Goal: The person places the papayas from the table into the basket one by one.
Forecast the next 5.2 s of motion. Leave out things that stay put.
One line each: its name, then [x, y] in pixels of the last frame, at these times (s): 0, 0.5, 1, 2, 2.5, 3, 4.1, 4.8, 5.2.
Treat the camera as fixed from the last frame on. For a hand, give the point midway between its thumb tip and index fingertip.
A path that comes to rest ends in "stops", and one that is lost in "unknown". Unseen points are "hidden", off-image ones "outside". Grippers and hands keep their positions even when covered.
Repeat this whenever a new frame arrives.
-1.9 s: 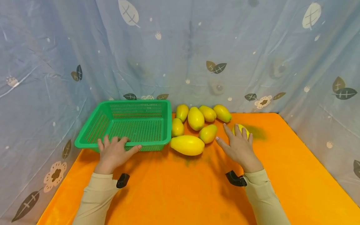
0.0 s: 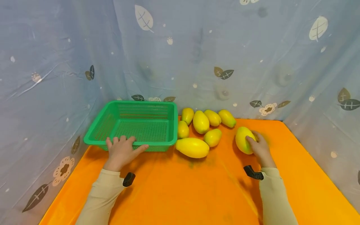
long yellow papaya: [245, 140] [174, 106] [143, 135] [116, 132] stops
small yellow papaya: [213, 137] [213, 137] [213, 137] [213, 137] [213, 137] [213, 137] [214, 137] [177, 110] [157, 130]
right hand: [252, 133] [184, 99] [150, 124] [231, 101] [237, 125] [230, 129] [220, 131] [181, 104] [157, 124]

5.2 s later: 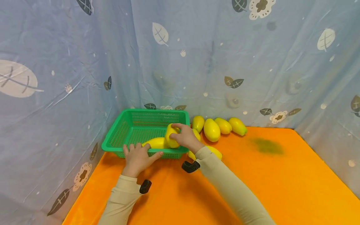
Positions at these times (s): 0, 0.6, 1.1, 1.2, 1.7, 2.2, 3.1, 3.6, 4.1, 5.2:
small yellow papaya: [173, 136] [166, 141] [173, 138] stops
large yellow papaya: [209, 154] [209, 154] [209, 154] [209, 154] [209, 154] [209, 154] [208, 157] [217, 133] [174, 128] [165, 137]
right hand: [171, 130] [169, 136] [185, 122] [198, 117] [228, 130] [221, 136] [210, 150] [220, 128] [173, 123] [184, 121]

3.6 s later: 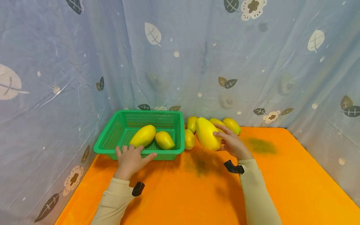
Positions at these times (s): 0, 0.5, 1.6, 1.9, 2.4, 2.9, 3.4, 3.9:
large yellow papaya: [208, 134] [164, 129] [153, 137] stops
small yellow papaya: [189, 139] [189, 139] [189, 139] [189, 139] [189, 139] [189, 138] [190, 139] [198, 127]
right hand: [214, 128] [167, 124] [178, 122] [210, 117] [209, 126] [191, 134] [192, 137] [204, 123]

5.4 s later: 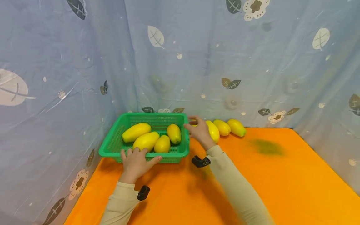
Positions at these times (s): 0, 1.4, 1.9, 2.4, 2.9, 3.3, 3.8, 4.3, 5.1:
green-tipped yellow papaya: [237, 128] [234, 127] [235, 127] [208, 110] [169, 131] [165, 130] stops
right hand: [187, 121] [238, 124] [241, 123] [212, 106] [170, 124] [167, 127] [175, 119] [220, 112] [235, 129]

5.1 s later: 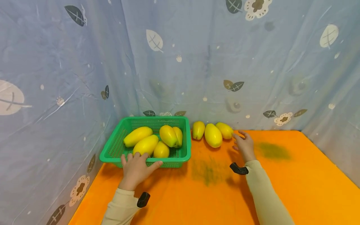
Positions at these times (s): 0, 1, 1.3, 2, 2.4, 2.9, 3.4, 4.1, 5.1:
small yellow papaya: [224, 131] [224, 130] [224, 119] [158, 137] [155, 140] [173, 151] stops
plump yellow papaya: [213, 136] [213, 136] [213, 136] [213, 136] [213, 136] [213, 136] [213, 136] [212, 135] [200, 119]
right hand: [238, 132] [231, 127] [230, 115] [162, 133] [157, 135] [178, 116] [226, 111] [220, 128] [205, 114]

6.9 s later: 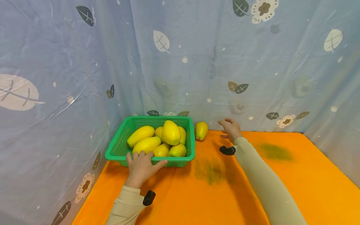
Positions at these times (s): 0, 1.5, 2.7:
small yellow papaya: [201, 131] [188, 123] [182, 143]
right hand: [224, 120] [192, 116] [214, 131]

